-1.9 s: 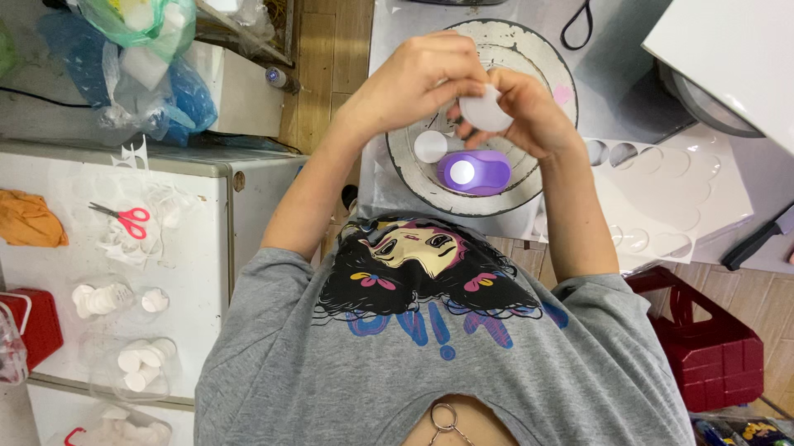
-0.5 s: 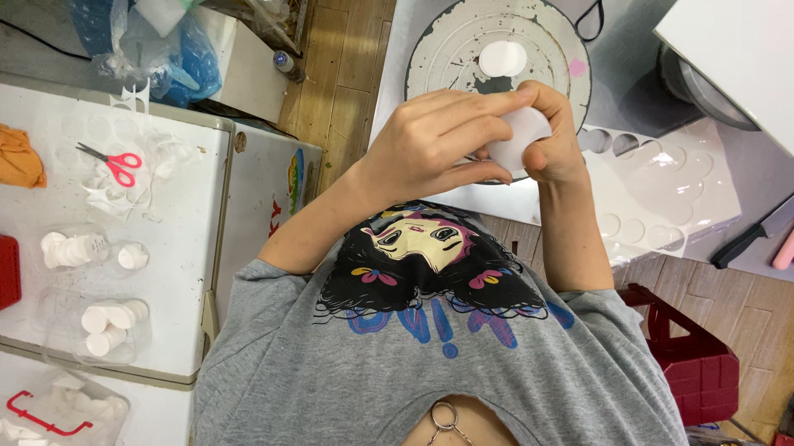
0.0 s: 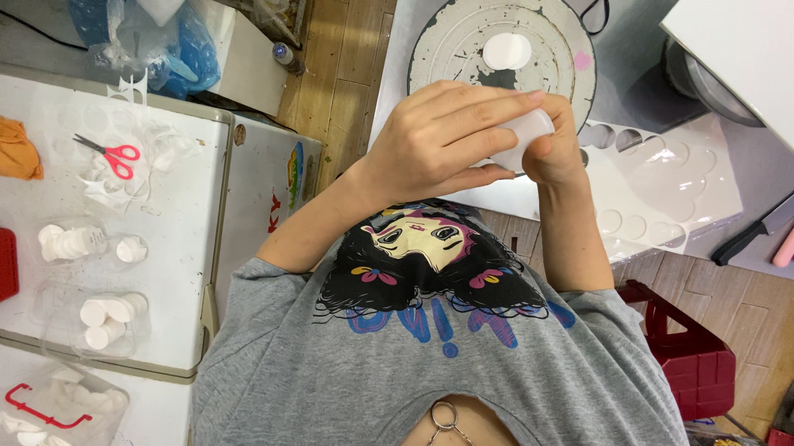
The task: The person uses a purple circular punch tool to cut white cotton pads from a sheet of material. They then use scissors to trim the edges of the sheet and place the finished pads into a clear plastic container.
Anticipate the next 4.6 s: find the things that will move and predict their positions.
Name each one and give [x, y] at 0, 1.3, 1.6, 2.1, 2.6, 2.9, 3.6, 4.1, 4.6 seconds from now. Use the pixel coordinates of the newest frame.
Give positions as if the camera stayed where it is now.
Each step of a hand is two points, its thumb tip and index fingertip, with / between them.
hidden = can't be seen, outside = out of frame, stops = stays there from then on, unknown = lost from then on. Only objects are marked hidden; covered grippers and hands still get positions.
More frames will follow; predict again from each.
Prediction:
white round pad (foldable): [521, 139] [455, 140] [325, 141] [47, 168] [55, 220] [73, 229] [38, 229] [93, 228] hidden
left hand: [504, 168]/[500, 138] [444, 172]/[441, 137] [314, 171]/[293, 145] [22, 182]/[1, 184] [34, 226]/[12, 214] [58, 238]/[49, 244] [99, 246]/[77, 240] [92, 234]/[88, 232] [82, 238]/[74, 236]
right hand: [546, 146]/[506, 119] [476, 140]/[469, 120] [353, 143]/[348, 111] [74, 172]/[79, 163] [73, 217]/[83, 212] [80, 223]/[91, 222] [32, 219]/[37, 219] [84, 222]/[83, 222] [109, 211]/[93, 209]

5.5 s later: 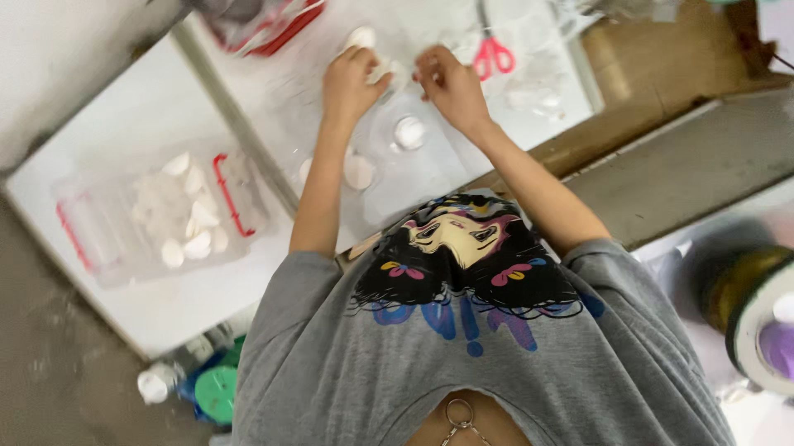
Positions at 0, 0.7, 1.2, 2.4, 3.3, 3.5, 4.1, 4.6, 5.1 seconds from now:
left hand: [390, 75]/[373, 68] [721, 240]/[720, 235] [668, 252]/[660, 242] [378, 82]/[391, 67] [382, 66]/[382, 62] [382, 70]/[383, 63] [379, 76]/[374, 53] [395, 82]/[397, 62] [387, 67]/[380, 69]
right hand: [424, 73]/[424, 64] [782, 334]/[785, 331] [670, 283]/[671, 277] [476, 216]/[475, 208] [406, 65]/[405, 67] [406, 66]/[411, 69] [392, 53]/[393, 53] [479, 103]/[479, 93] [524, 170]/[527, 163]

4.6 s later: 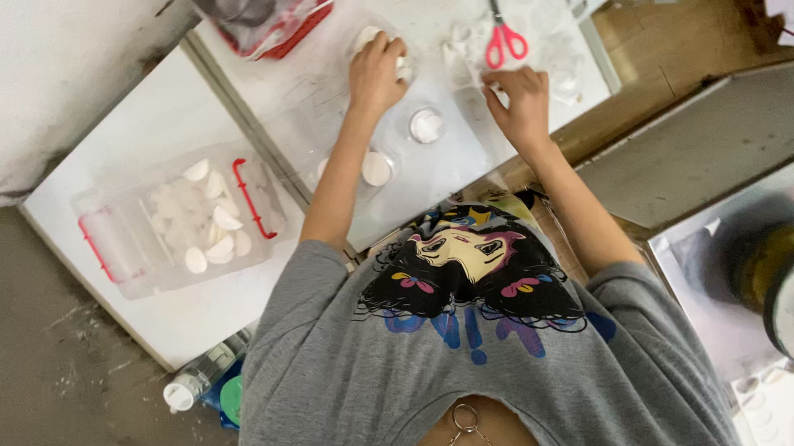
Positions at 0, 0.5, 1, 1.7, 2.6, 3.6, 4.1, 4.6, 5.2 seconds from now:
left hand: [399, 76]/[401, 55] [390, 62]/[383, 64] [399, 51]/[392, 61] [389, 52]/[381, 32] unknown
right hand: [487, 89]/[486, 79] [536, 154]/[538, 147] [513, 153]/[516, 146] [513, 161]/[515, 155] [506, 165]/[508, 159] [503, 166]/[503, 161] [501, 166]/[501, 161] [518, 165]/[518, 159] outside

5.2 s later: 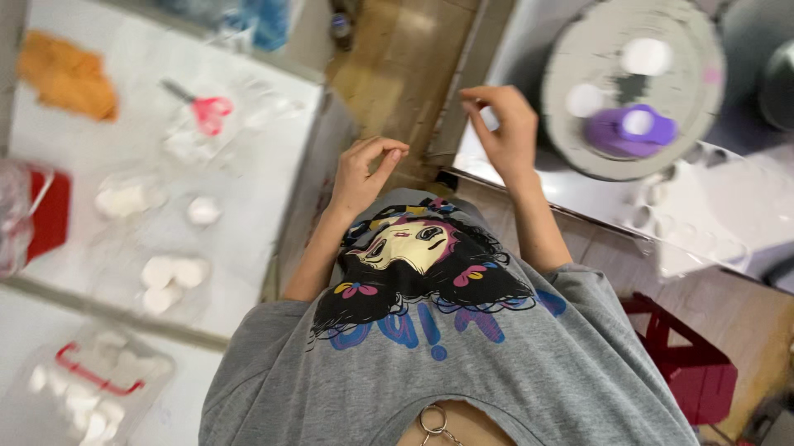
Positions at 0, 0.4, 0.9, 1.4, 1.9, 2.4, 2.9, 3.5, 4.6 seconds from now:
single white round pad: [584, 100] [584, 100] [585, 104] [629, 56] [665, 37] [680, 45] [679, 47] hidden hidden
small stack of white round pads: [646, 57] [651, 53] [651, 60] [740, 51] outside [771, 40] [764, 37] [654, 50] [151, 346]
left hand: [399, 152]/[402, 147] [579, 124]/[576, 118] [570, 124]/[587, 79] [622, 63]/[612, 35] [654, 31]/[645, 11] [671, 46]/[669, 12] [677, 54]/[680, 13] [600, 59]/[610, 25] [220, 311]/[184, 320]
right hand: [469, 107]/[469, 94] [634, 68]/[673, 47] [620, 73]/[639, 49] [704, 63]/[707, 50] [760, 45]/[768, 40] [727, 54]/[716, 44] [692, 61]/[719, 55] [595, 72]/[618, 55] [230, 283]/[233, 273]

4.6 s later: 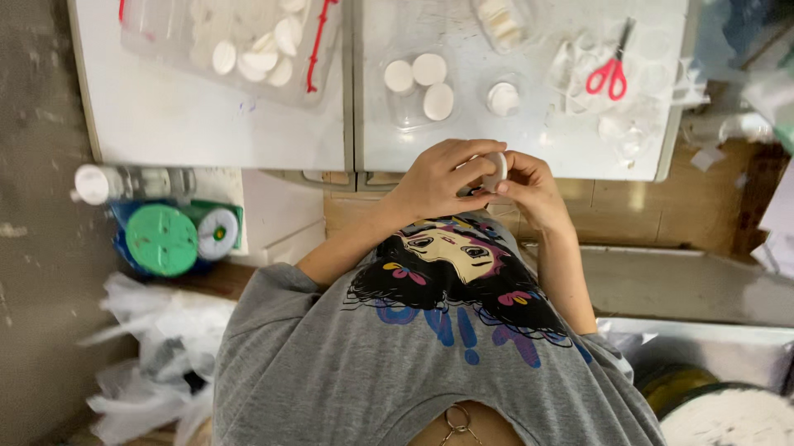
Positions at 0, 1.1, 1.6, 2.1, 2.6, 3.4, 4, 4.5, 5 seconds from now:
small stack of white round pads: [494, 171] [439, 99] [439, 106] stops
left hand: [490, 196]/[489, 171] [457, 124]/[432, 92] [457, 121]/[430, 88] [437, 136]/[430, 115] [445, 140]/[420, 107] [593, 360]/[616, 340] outside/[571, 443] outside outside
right hand: [499, 184]/[491, 172] [454, 205]/[460, 192] [446, 212]/[452, 201] [446, 210]/[452, 197] [441, 225]/[446, 213] [542, 356]/[551, 350] outside outside outside

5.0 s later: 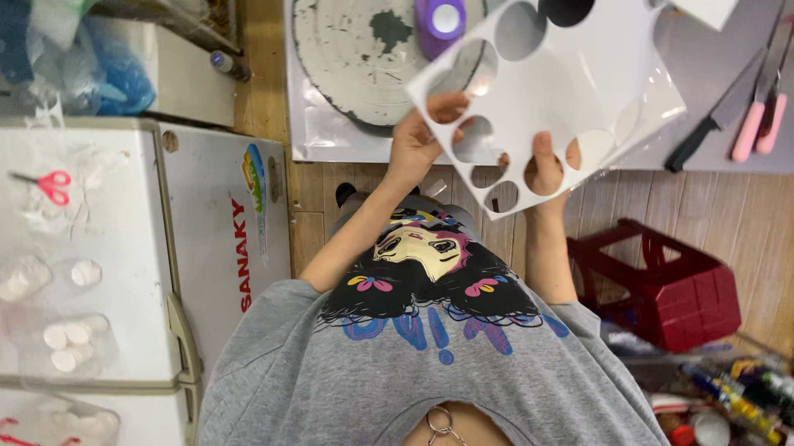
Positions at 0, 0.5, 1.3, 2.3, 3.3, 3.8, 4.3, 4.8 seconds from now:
white sheet with punched holes: [552, 93] [221, 177] outside outside outside outside outside outside
red-handled scissors: [43, 183] [43, 183] [43, 183] [43, 183] outside outside outside outside
left hand: [461, 139]/[462, 102] [203, 193]/[204, 160] [30, 425]/[27, 411] [10, 361]/[9, 366] outside outside outside outside
right hand: [544, 134]/[544, 114] [326, 180]/[326, 149] [110, 262]/[130, 256] [68, 178]/[45, 182] [80, 163]/[57, 142] outside outside/[36, 213] [4, 215]/[26, 213]

